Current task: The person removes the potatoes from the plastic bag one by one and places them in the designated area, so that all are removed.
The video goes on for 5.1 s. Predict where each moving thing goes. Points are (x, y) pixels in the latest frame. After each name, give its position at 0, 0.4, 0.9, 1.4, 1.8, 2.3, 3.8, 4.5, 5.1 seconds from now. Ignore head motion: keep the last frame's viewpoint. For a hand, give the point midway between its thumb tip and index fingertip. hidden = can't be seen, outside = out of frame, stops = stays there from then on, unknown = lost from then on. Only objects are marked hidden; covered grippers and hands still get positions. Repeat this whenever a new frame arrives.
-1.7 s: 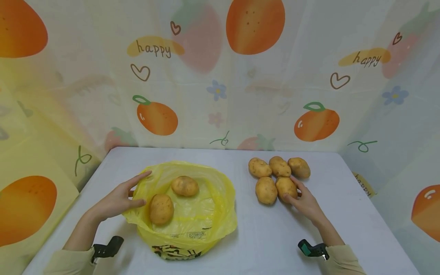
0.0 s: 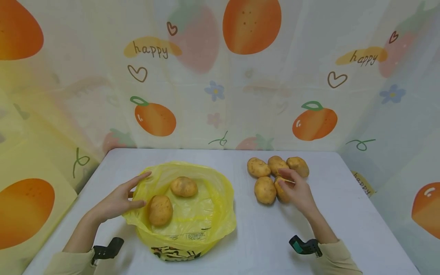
right hand: (273, 175) (260, 176) (244, 174) (227, 171) (212, 170) (196, 172) (184, 180) (183, 183) (181, 183)

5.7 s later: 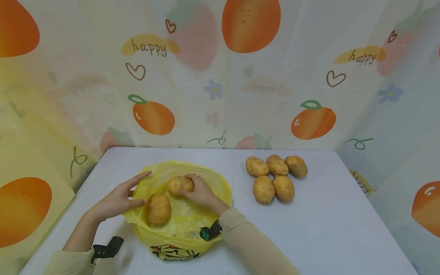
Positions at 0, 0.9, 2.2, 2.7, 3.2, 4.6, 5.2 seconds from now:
oval yellow-brown potato: (181, 186) (181, 181) (222, 169) (245, 171) (268, 175) (307, 185) (306, 188)
right hand: (179, 183) (181, 179) (219, 168) (242, 170) (265, 174) (304, 184) (303, 187)

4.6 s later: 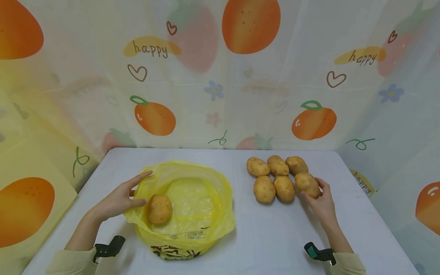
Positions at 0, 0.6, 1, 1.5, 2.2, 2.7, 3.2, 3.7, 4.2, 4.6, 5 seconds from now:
right hand: (305, 184) (304, 188) (304, 187) (303, 186) (305, 184) (306, 178) (292, 171) (268, 166) (236, 168) (216, 169) (199, 169)

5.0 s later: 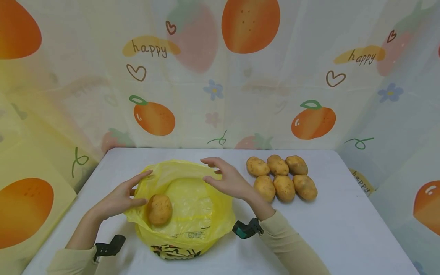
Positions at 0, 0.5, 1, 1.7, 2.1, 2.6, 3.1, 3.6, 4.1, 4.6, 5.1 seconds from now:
large yellow-brown potato: (159, 209) (159, 209) (159, 209) (159, 209) (160, 209) (160, 210) (162, 205) (167, 198) (176, 191) (181, 187) (192, 180)
right hand: (199, 169) (179, 176) (166, 184) (159, 198) (157, 204) (155, 206) (159, 202) (163, 196) (171, 190) (176, 186) (187, 179)

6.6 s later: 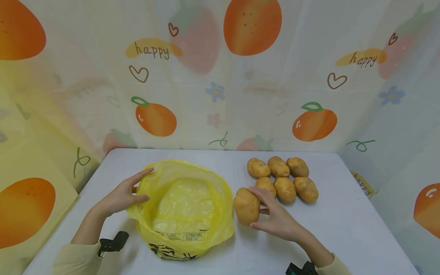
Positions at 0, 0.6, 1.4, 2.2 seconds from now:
large yellow-brown potato: (247, 206) (264, 217) (270, 223) (270, 220)
right hand: (244, 205) (261, 216) (267, 220) (266, 217)

